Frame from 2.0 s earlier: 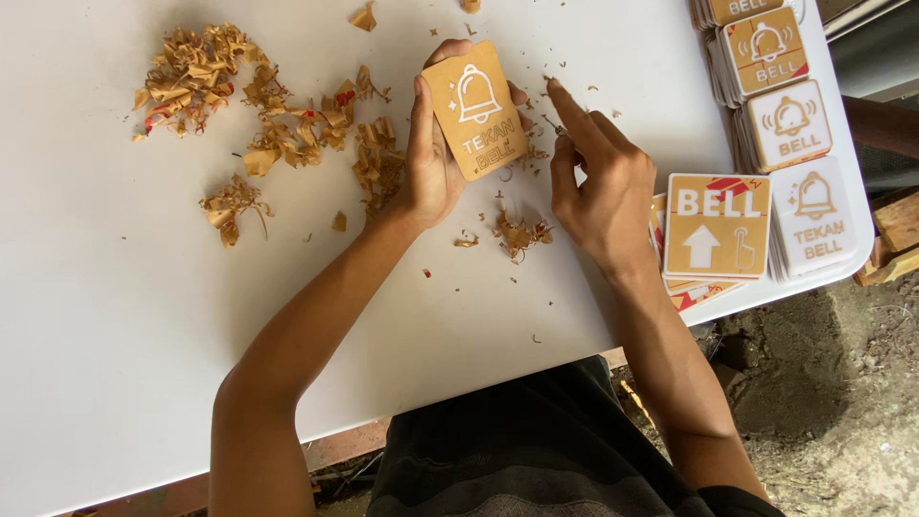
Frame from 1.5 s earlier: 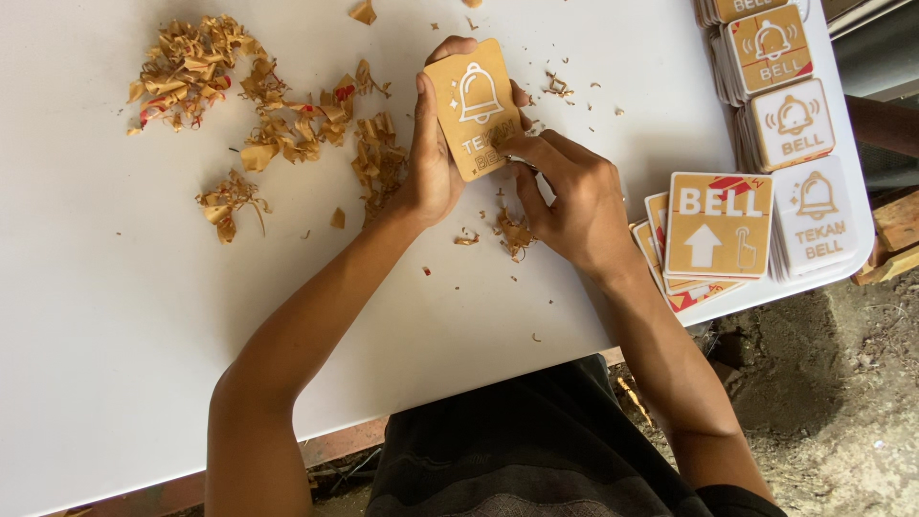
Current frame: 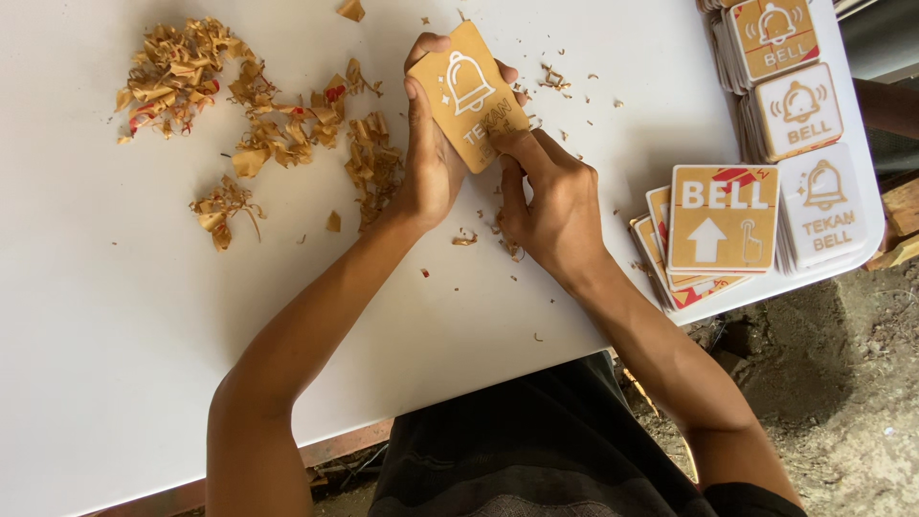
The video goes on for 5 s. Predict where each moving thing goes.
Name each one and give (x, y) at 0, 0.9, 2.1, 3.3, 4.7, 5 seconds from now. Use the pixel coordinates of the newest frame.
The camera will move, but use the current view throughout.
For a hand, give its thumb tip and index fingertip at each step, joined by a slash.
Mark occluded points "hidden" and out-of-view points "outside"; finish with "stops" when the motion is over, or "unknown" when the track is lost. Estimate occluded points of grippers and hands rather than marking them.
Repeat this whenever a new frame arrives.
tan TEKAN BELL acrylic sign: (468, 96) (467, 102) (458, 113) stops
thin metal craft knife: (534, 167) (546, 163) (557, 175) (542, 175) (574, 146) (569, 153)
left hand: (406, 83)/(452, 52) (406, 79)/(460, 52) (399, 74)/(460, 69) (393, 83)/(454, 71) (397, 82)/(453, 59) (391, 82)/(450, 56)
right hand: (519, 164)/(497, 147) (533, 160)/(511, 134) (521, 174)/(491, 160) (524, 170)/(489, 144) (566, 145)/(557, 120) (543, 146)/(547, 76)

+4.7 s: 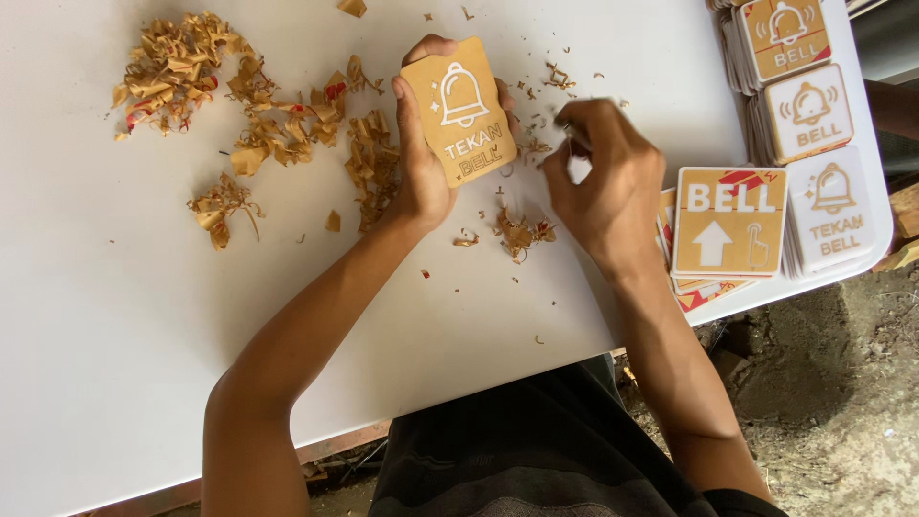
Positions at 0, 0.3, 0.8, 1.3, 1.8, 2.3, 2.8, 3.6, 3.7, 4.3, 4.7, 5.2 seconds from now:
tan TEKAN BELL acrylic sign: (459, 112) (455, 109) (456, 111) (452, 110) (454, 109) (454, 107) (471, 113) (475, 116) (480, 117) (493, 130) (454, 107) (444, 110)
thin metal craft knife: (579, 148) (573, 155) (556, 170) (550, 170) (572, 139) (577, 143) (571, 151) (581, 157) (579, 157) (631, 109) (549, 160) (539, 180)
left hand: (398, 82)/(455, 58) (391, 82)/(452, 54) (390, 84)/(458, 58) (386, 83)/(450, 59) (390, 83)/(450, 55) (390, 81)/(450, 54) (500, 128)/(476, 57) (525, 139)/(486, 69) (526, 138)/(491, 69) (490, 96)/(510, 73) (422, 74)/(453, 55) (398, 75)/(436, 64)
right hand: (570, 147)/(561, 121) (547, 148)/(552, 75) (545, 170)/(530, 131) (528, 163)/(501, 125) (578, 140)/(552, 86) (565, 140)/(562, 106) (559, 146)/(559, 98) (544, 143)/(553, 104) (542, 142)/(542, 112) (611, 127)/(620, 55) (532, 156)/(530, 139) (516, 160)/(494, 141)

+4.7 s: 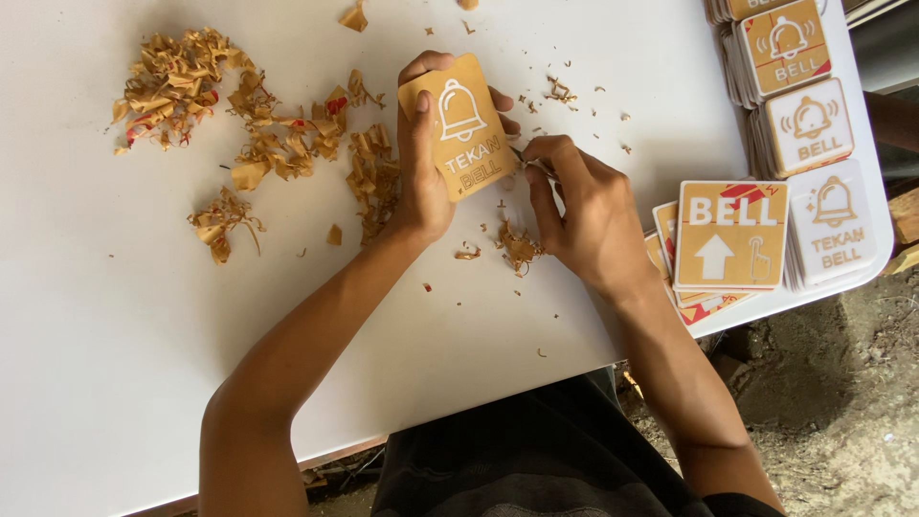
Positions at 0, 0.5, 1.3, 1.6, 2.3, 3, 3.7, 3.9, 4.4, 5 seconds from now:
thin metal craft knife: (551, 177) (541, 197) (538, 200) (537, 203) (547, 194) (534, 192) (534, 189) (535, 189) (532, 190) (533, 197)
left hand: (425, 95)/(455, 74) (401, 97)/(438, 84) (374, 106)/(438, 92) (381, 108)/(441, 94) (387, 116)/(451, 96) (379, 113)/(440, 95) (378, 114)/(439, 94) (380, 112)/(441, 96) (381, 115)/(442, 99) (386, 120)/(443, 102)
right hand: (535, 172)/(532, 156) (518, 176)/(496, 159) (517, 183)/(495, 170) (516, 186)/(492, 170) (532, 183)/(496, 157) (517, 189)/(498, 153) (515, 183)/(504, 146) (517, 184)/(503, 147) (515, 184)/(503, 148) (519, 187)/(491, 159)

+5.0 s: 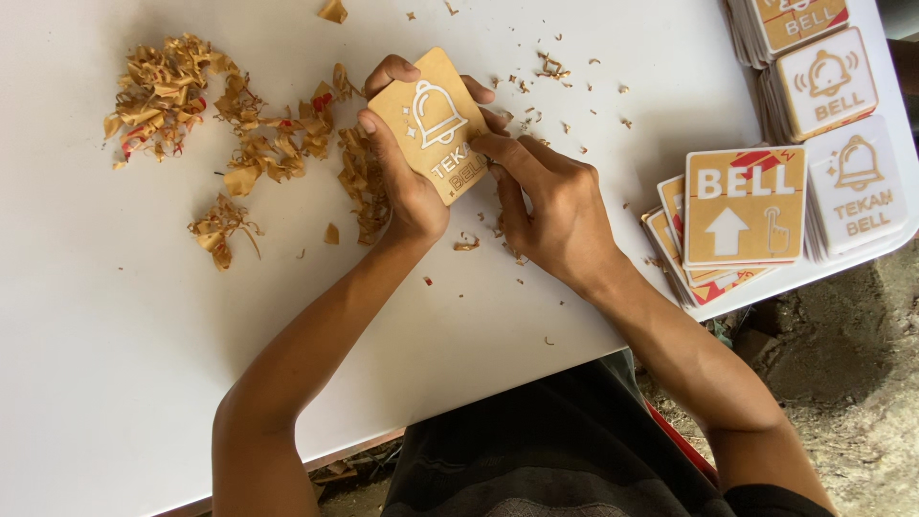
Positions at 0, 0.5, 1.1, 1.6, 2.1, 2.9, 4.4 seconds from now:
tan TEKAN BELL acrylic sign: (432, 125) (431, 124) (437, 127) (439, 129) (453, 136) (468, 142) (471, 38)
thin metal craft knife: (526, 182) (543, 178) (542, 176) (549, 176) (563, 167) (571, 171) (567, 61)
left hand: (358, 115)/(420, 90) (354, 109)/(414, 86) (362, 107)/(427, 77) (364, 106)/(430, 84) (385, 106)/(454, 88) (405, 108)/(474, 88) outside
right hand: (510, 173)/(478, 146) (528, 165)/(494, 141) (523, 174)/(495, 123) (523, 166)/(495, 156) (543, 147)/(509, 129) (525, 162)/(514, 134) (533, 73)/(500, 46)

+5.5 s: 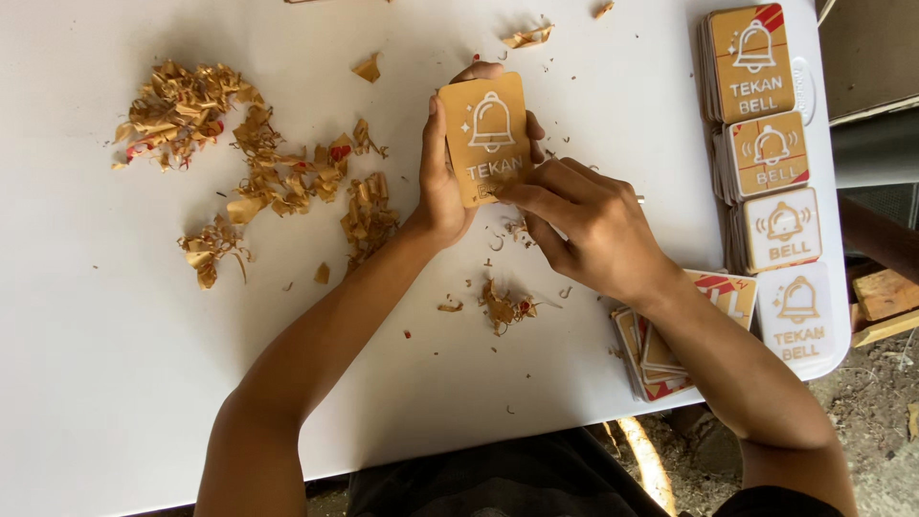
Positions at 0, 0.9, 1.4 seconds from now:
tan TEKAN BELL acrylic sign: (487, 139) (476, 135) (468, 137)
left hand: (437, 96)/(500, 78) (421, 93)/(487, 86) (413, 103)/(477, 91)
right hand: (535, 202)/(500, 191) (529, 205)/(501, 197) (512, 213)/(492, 203)

